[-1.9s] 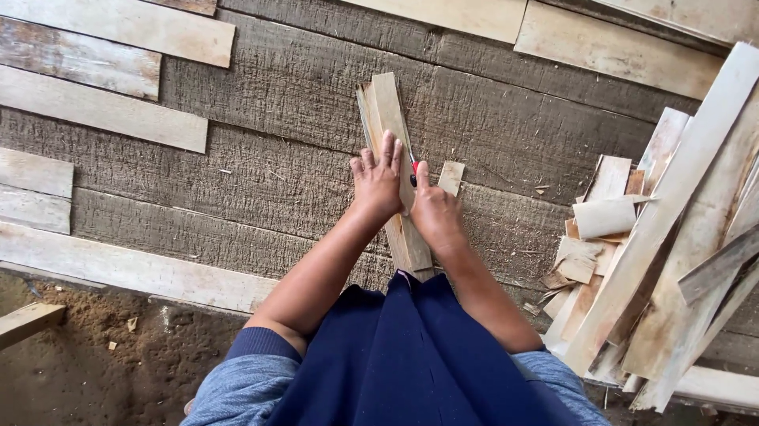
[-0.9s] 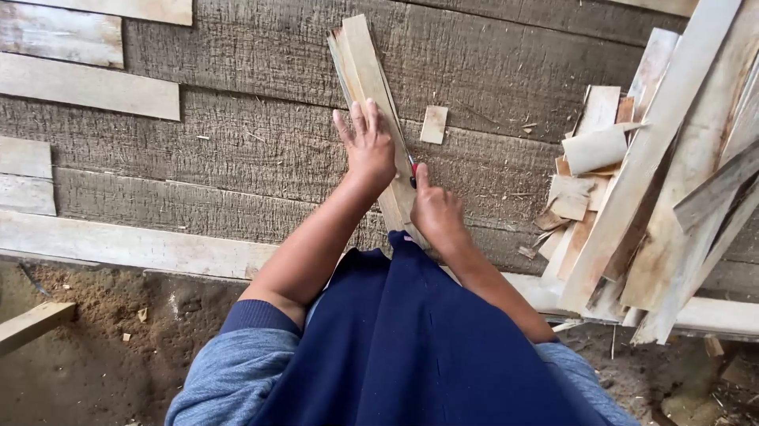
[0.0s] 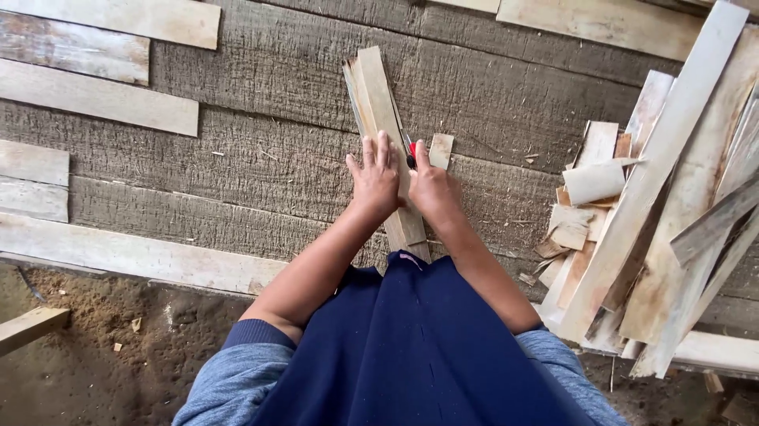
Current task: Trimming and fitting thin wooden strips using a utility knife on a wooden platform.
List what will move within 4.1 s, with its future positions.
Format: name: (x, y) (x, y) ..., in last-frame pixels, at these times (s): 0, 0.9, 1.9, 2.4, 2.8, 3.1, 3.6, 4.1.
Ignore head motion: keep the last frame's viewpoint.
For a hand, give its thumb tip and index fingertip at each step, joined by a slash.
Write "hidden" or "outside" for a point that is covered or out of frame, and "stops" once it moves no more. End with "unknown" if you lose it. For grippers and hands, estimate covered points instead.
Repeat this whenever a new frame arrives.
red utility knife: (413, 153) (396, 89) (410, 123) (411, 150) (413, 166) (418, 176) (429, 188) (414, 165)
right hand: (414, 172)/(421, 143) (398, 110)/(402, 81) (416, 141)/(420, 112) (411, 172)/(418, 144) (415, 188)/(421, 160) (423, 195)/(427, 167) (439, 204)/(442, 173) (419, 185)/(421, 151)

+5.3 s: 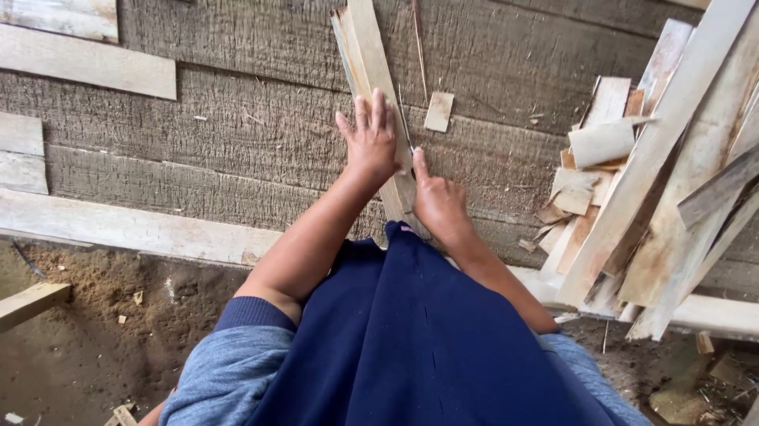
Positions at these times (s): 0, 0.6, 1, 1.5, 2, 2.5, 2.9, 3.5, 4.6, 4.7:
red utility knife: (414, 160) (415, 157) (424, 176) (425, 175) (429, 192) (434, 198) (439, 205) (443, 221) (412, 91) (413, 95)
left hand: (397, 167)/(386, 105) (404, 171)/(389, 104) (403, 164)/(391, 101) (406, 173)/(393, 104) (409, 168)/(393, 103) (411, 169)/(396, 99) (410, 164)/(396, 96) (414, 163)/(398, 93) (414, 170)/(400, 103) (414, 169)/(399, 102)
right hand: (432, 189)/(422, 148) (434, 185)/(424, 143) (441, 205)/(430, 165) (442, 205)/(431, 162) (443, 222)/(440, 177) (444, 231)/(442, 186) (451, 238)/(447, 196) (453, 252)/(450, 211) (418, 109)/(419, 72) (421, 112)/(420, 76)

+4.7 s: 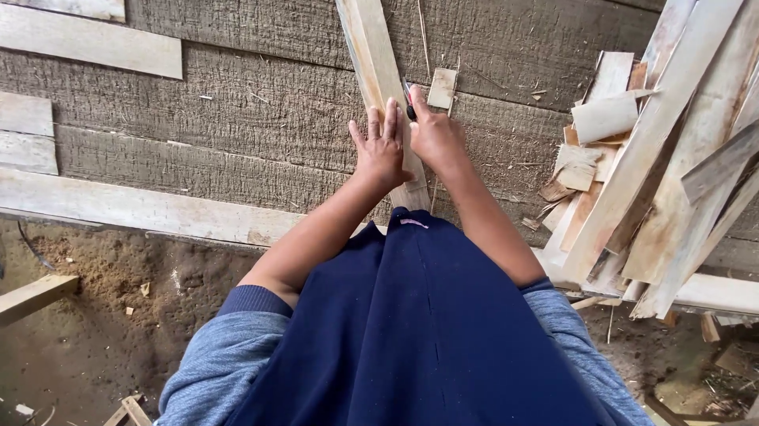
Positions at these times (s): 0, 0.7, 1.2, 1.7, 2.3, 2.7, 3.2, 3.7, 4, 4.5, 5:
red utility knife: (410, 105) (418, 138) (425, 125) (412, 112) (420, 140) (442, 174) (447, 142) (471, 126) (433, 131) (429, 135) (429, 145)
wide brown-stained wood strip: (372, 92) (372, 92) (372, 92) (372, 92) (372, 92) (372, 92) (400, 88) (396, 92) stops
narrow pale wood strip: (387, 73) (387, 73) (387, 73) (387, 73) (387, 73) (387, 73) (420, 69) (454, 64) (455, 56) stops
left hand: (412, 178)/(397, 112) (409, 172)/(397, 106) (411, 175)/(397, 109) (412, 176)/(397, 108) (410, 170)/(399, 103) (415, 169)/(402, 100) (386, 132)/(387, 103) (416, 164)/(411, 115) stops
right hand: (419, 122)/(418, 86) (431, 156)/(426, 120) (432, 143)/(432, 105) (418, 129)/(420, 94) (429, 164)/(425, 123) (453, 196)/(444, 160) (444, 157)/(457, 144) (469, 141)/(482, 108) (431, 146)/(437, 111) (427, 152)/(430, 117) (432, 160)/(435, 128)

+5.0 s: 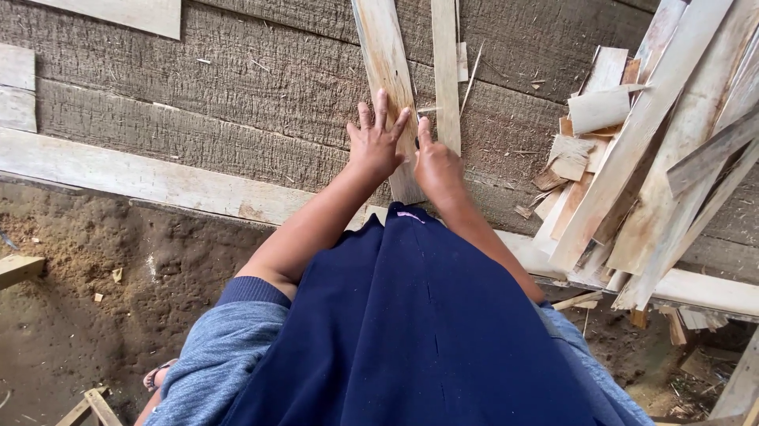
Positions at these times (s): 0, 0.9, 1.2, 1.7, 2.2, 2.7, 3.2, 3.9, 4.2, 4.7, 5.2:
red utility knife: (419, 136) (421, 124) (421, 127) (424, 146) (424, 152) (423, 158) (359, 133) (144, 111) (123, 114) (106, 113) (107, 115)
wide brown-stained wood strip: (389, 83) (389, 83) (389, 83) (389, 83) (394, 82) (369, 88) (270, 85) (38, 85) (33, 89) stops
left hand: (404, 157)/(405, 109) (405, 158)/(406, 110) (405, 157)/(406, 110) (405, 157)/(407, 111) (377, 128)/(380, 92) (370, 111)/(346, 98) (300, 124)/(296, 117) (107, 139)/(67, 111) (103, 130)/(80, 104) (106, 130)/(75, 101) (108, 129)/(72, 100)
right hand: (421, 151)/(426, 120) (416, 142)/(425, 110) (417, 144)/(423, 110) (429, 159)/(433, 128) (394, 177)/(436, 134) (410, 186)/(433, 137) (343, 167)/(361, 120) (149, 151)/(141, 99) (130, 148)/(121, 96) (113, 147)/(105, 92) (112, 145)/(102, 88)

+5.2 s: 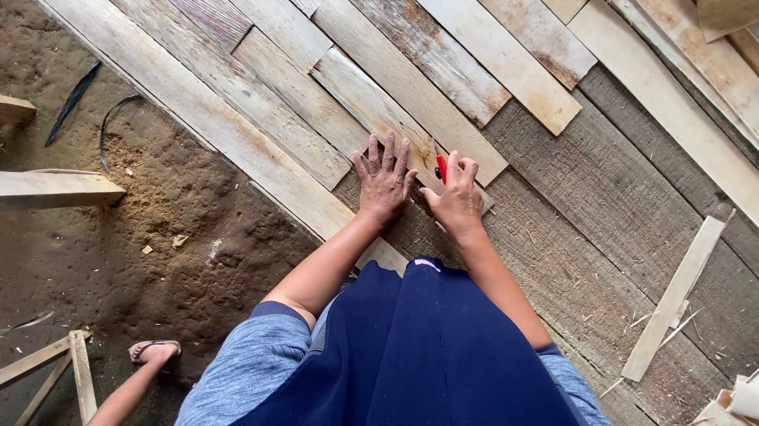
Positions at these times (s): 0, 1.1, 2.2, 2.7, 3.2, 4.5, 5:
red utility knife: (441, 168) (503, 216) (501, 214) (506, 217) (512, 221) (529, 220) (527, 239)
wide brown-stained wood strip: (394, 128) (402, 130) (401, 129) (403, 129) (420, 129) stops
left hand: (415, 171)/(406, 140) (417, 172)/(412, 142) (418, 170)/(411, 144) (420, 171)/(417, 144) (460, 215)/(463, 185) (483, 192)/(484, 159) (485, 192)/(486, 159)
right hand: (426, 188)/(454, 151) (477, 221)/(492, 222) (477, 219)/(492, 217) (489, 218)/(502, 220) (498, 228)/(509, 219) (525, 214)/(527, 210) (521, 234)/(523, 230)

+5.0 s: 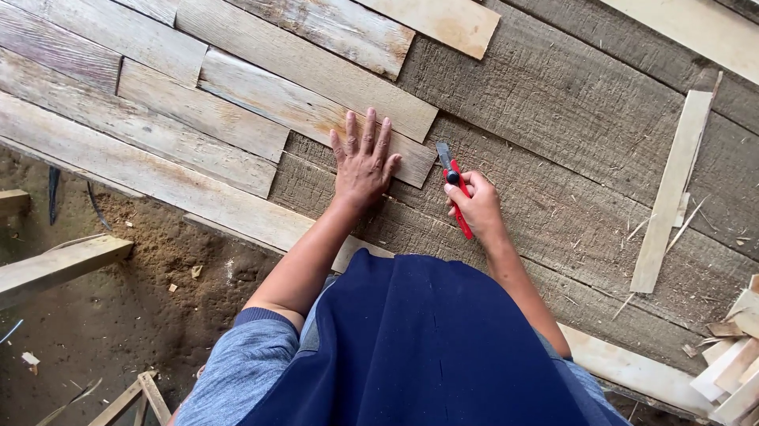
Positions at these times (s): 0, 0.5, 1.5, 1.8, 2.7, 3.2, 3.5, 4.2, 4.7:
red utility knife: (457, 189) (453, 174) (451, 174) (452, 174) (482, 203) (620, 221) (619, 212) (672, 260) (639, 266)
narrow pale wood strip: (671, 192) (671, 192) (671, 192) (671, 192) (671, 192) (662, 155) (656, 154) outside (697, 216)
small rectangular wood offcut: (681, 209) (681, 209) (681, 209) (681, 209) (681, 209) (681, 209) (664, 186) (711, 216) (747, 239)
left hand: (398, 153)/(387, 119) (406, 171)/(393, 126) (408, 185)/(396, 131) (409, 186)/(396, 133) (412, 163)/(404, 117) (511, 224)/(543, 205) (543, 255)/(558, 228) (538, 262)/(546, 235) (560, 270)/(561, 244)
right hand: (447, 186)/(452, 181) (445, 173)/(450, 167) (442, 173)/(447, 166) (445, 173)/(451, 167) (468, 215)/(477, 205) (608, 227)/(634, 230) (617, 226)/(637, 216) (666, 275)/(672, 265) (636, 283)/(671, 257)

